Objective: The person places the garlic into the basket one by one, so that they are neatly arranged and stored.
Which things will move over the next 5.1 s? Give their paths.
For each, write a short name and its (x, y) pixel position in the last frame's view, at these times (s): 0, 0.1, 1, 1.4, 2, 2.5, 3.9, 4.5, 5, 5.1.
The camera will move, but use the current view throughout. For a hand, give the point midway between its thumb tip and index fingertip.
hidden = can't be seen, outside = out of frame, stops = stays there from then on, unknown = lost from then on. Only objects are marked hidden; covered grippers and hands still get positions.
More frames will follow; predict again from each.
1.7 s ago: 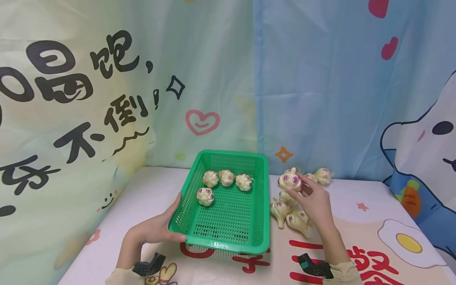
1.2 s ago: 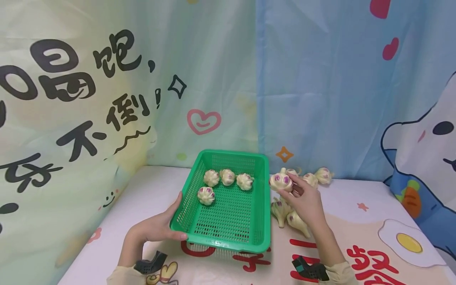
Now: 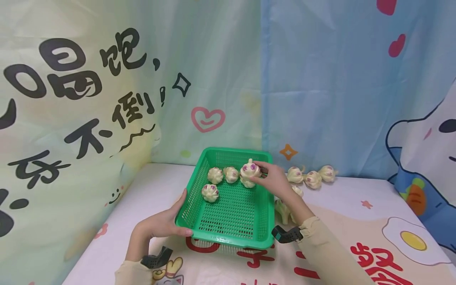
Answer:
white garlic bulb with purple streaks: (250, 171) (247, 170) (232, 180) (231, 185) (232, 193) stops
right hand: (256, 169) (253, 168) (239, 177) (238, 182) (238, 189) (240, 189) (239, 187) (239, 178) (273, 171) (281, 174)

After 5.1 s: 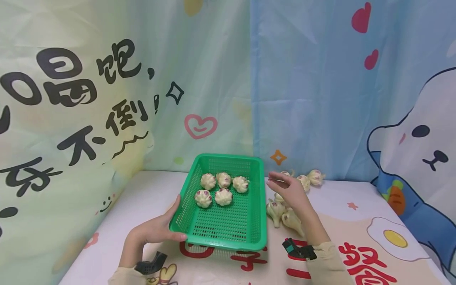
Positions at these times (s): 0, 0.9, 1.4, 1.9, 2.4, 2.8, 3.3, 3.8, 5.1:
white garlic bulb with purple streaks: (291, 219) (291, 219) (291, 218) (293, 217) (294, 216) (294, 216) (294, 216) (294, 215) (295, 211)
right hand: (272, 177) (303, 206) (299, 219) (299, 216) (299, 215) (297, 213) (299, 214) (299, 213) (301, 210)

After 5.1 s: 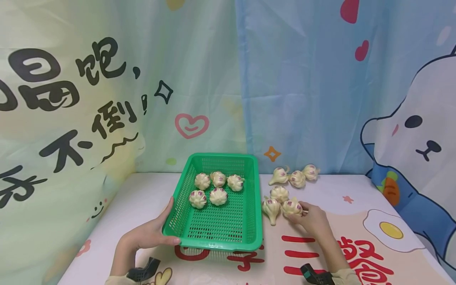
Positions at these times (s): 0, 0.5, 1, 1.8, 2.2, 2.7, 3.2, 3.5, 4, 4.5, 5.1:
white garlic bulb with purple streaks: (291, 209) (291, 204) (287, 199) (280, 199) (276, 201) (270, 201) (267, 199) (266, 199) (259, 194) (244, 184) (234, 183)
right hand: (298, 207) (297, 202) (293, 198) (286, 197) (282, 198) (277, 199) (274, 198) (272, 198) (266, 192) (251, 181) (241, 180)

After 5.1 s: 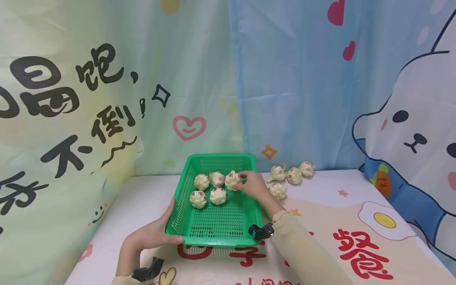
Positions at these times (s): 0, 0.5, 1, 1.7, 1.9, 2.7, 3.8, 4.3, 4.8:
white garlic bulb with purple streaks: (233, 181) (233, 184) (231, 188) (229, 193) stops
right hand: (240, 179) (239, 184) (239, 187) (237, 191) (237, 192) (235, 190) (242, 173) (271, 179) (291, 184)

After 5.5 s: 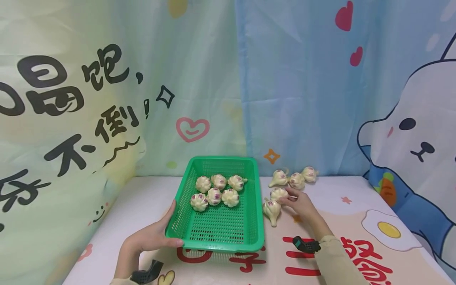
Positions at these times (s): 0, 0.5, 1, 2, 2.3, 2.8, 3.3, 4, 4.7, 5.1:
white garlic bulb with purple streaks: (279, 196) (279, 195) (279, 195) (279, 185) (277, 182) (267, 180) (251, 181) (226, 198) (212, 212) (208, 212)
right hand: (285, 192) (285, 192) (286, 191) (287, 182) (284, 181) (275, 179) (258, 180) (233, 196) (218, 206) (215, 207)

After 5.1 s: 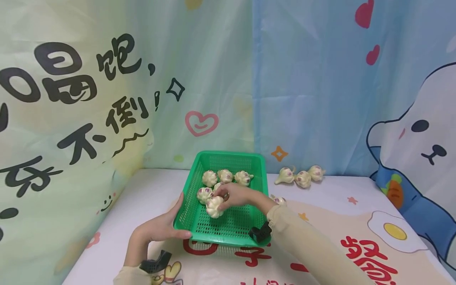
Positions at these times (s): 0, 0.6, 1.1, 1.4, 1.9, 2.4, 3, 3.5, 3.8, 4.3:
white garlic bulb with purple streaks: (215, 207) (213, 206) (211, 208) (209, 208) (202, 211) stops
right hand: (222, 202) (220, 201) (217, 201) (216, 202) (216, 202) (215, 198) (246, 174) (280, 196) (283, 203) (289, 198)

